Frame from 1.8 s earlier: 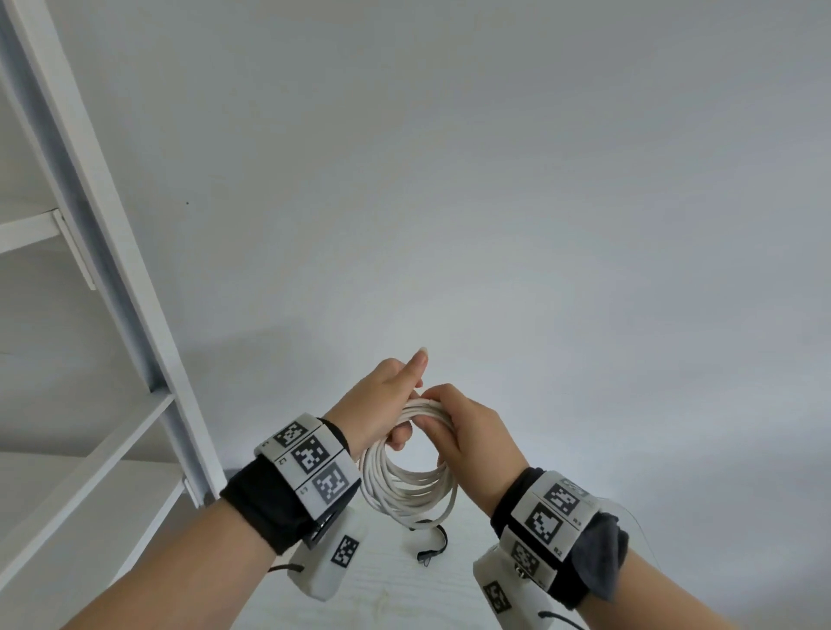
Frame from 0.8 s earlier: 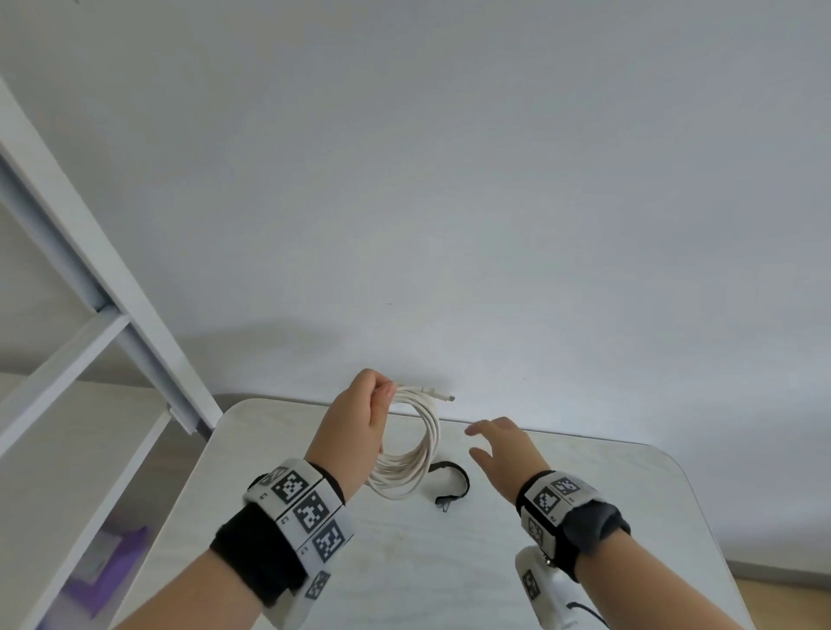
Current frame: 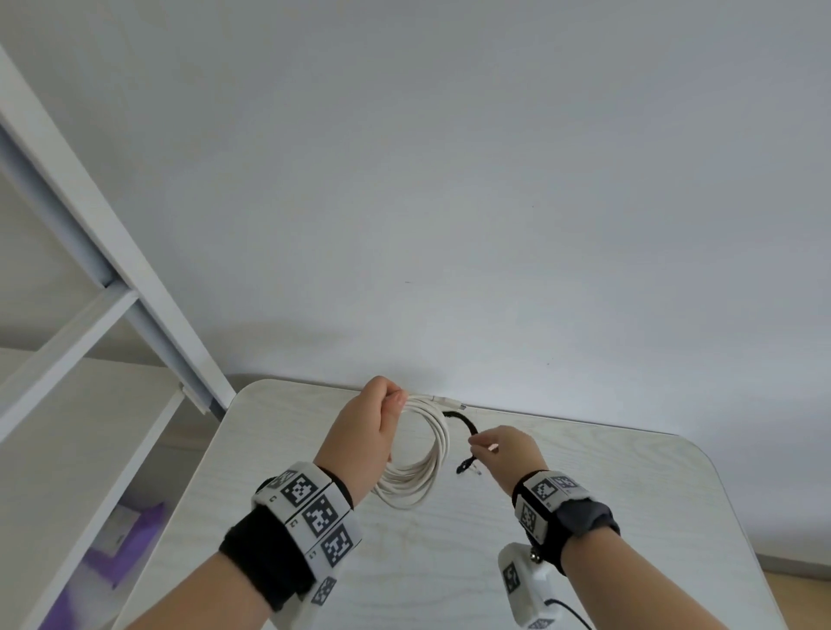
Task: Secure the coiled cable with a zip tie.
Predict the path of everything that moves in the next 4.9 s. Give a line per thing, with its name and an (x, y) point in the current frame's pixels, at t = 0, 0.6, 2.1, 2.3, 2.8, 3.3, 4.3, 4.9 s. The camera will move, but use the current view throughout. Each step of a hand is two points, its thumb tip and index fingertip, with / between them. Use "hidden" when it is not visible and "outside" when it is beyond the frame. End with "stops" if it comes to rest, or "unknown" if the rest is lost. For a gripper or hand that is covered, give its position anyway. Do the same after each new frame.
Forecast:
coiled white cable: (412, 451) (457, 441) (594, 508) (608, 523) (621, 548) (593, 496) (580, 501) (580, 473)
black hook-and-loop cable tie: (469, 436) (485, 352) (606, 413) (607, 421) (677, 473) (645, 437) (625, 457) (601, 428)
left hand: (401, 388)/(403, 408) (442, 361)/(446, 389) (680, 356)/(707, 395) (745, 318)/(686, 421) (721, 370)/(713, 431) (635, 331)/(636, 339) (613, 322)/(625, 332) (629, 328)/(612, 315)
right hand: (475, 444)/(469, 442) (478, 378)/(491, 347) (575, 438)/(564, 400) (588, 435)/(549, 397) (597, 448)/(601, 477) (777, 318)/(546, 386) (682, 407)/(660, 407) (774, 402)/(716, 413)

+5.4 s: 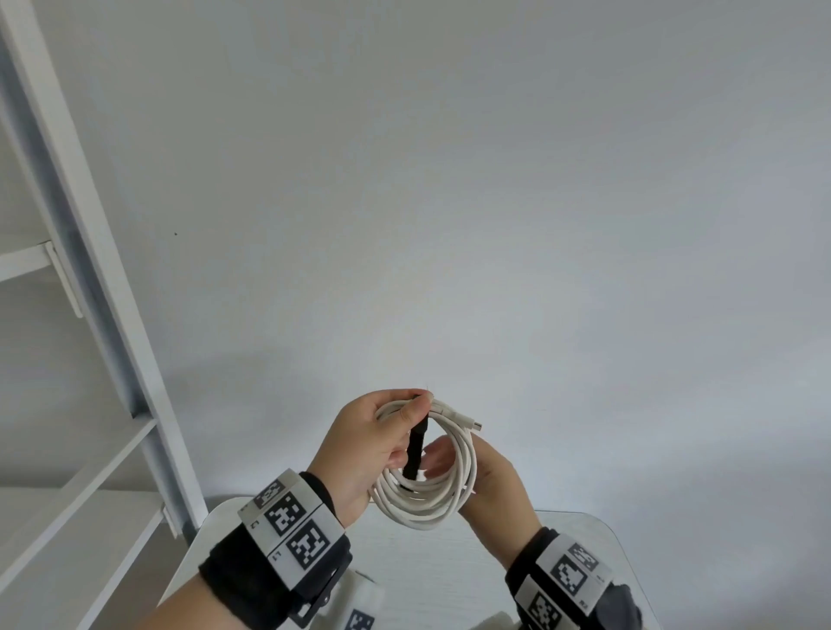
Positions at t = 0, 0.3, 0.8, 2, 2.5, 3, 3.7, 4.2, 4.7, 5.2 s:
coiled white cable: (425, 468) (422, 466) (418, 461) (402, 478) (394, 491) (395, 519) (401, 534) (415, 528) (420, 529) (415, 507)
black hook-and-loop cable tie: (417, 444) (412, 439) (428, 439) (415, 443) (400, 464) (409, 478) (417, 476) (431, 477) (439, 481) (423, 457)
left hand: (429, 396)/(432, 399) (426, 395)/(431, 397) (420, 393)/(422, 395) (415, 412)/(413, 412) (417, 431)/(413, 431) (404, 465)/(416, 467) (409, 461)/(408, 487) (425, 462)/(414, 461) (436, 476)/(447, 465) (416, 445)/(426, 445)
right hand: (431, 483)/(425, 465) (421, 470)/(410, 450) (429, 474)/(409, 428) (422, 456)/(422, 448) (394, 501)/(382, 498) (410, 471)/(402, 468) (419, 453)/(416, 454) (416, 454)/(419, 459) (426, 465)/(418, 464) (426, 437)/(404, 441)

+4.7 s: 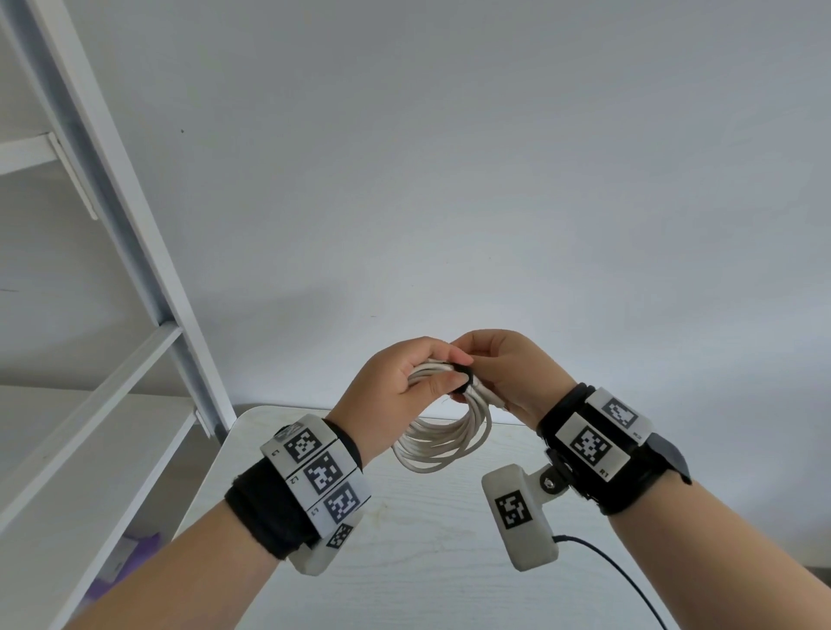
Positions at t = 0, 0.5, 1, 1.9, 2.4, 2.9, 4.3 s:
coiled white cable: (443, 420) (439, 400) (436, 397) (443, 413) (444, 407) (444, 408) (415, 516)
black hook-and-loop cable tie: (462, 378) (448, 356) (440, 350) (449, 355) (444, 357) (446, 362) (418, 488)
left hand: (460, 372)/(472, 361) (441, 344)/(451, 344) (433, 336)/(439, 344) (441, 339)/(443, 355) (438, 335)/(444, 346) (438, 345)/(441, 346) (406, 481)/(400, 482)
right hand: (448, 366)/(442, 364) (451, 336)/(428, 343) (437, 338)/(425, 342) (439, 358)/(449, 341) (439, 378)/(446, 344) (456, 351)/(439, 355) (422, 480)/(421, 485)

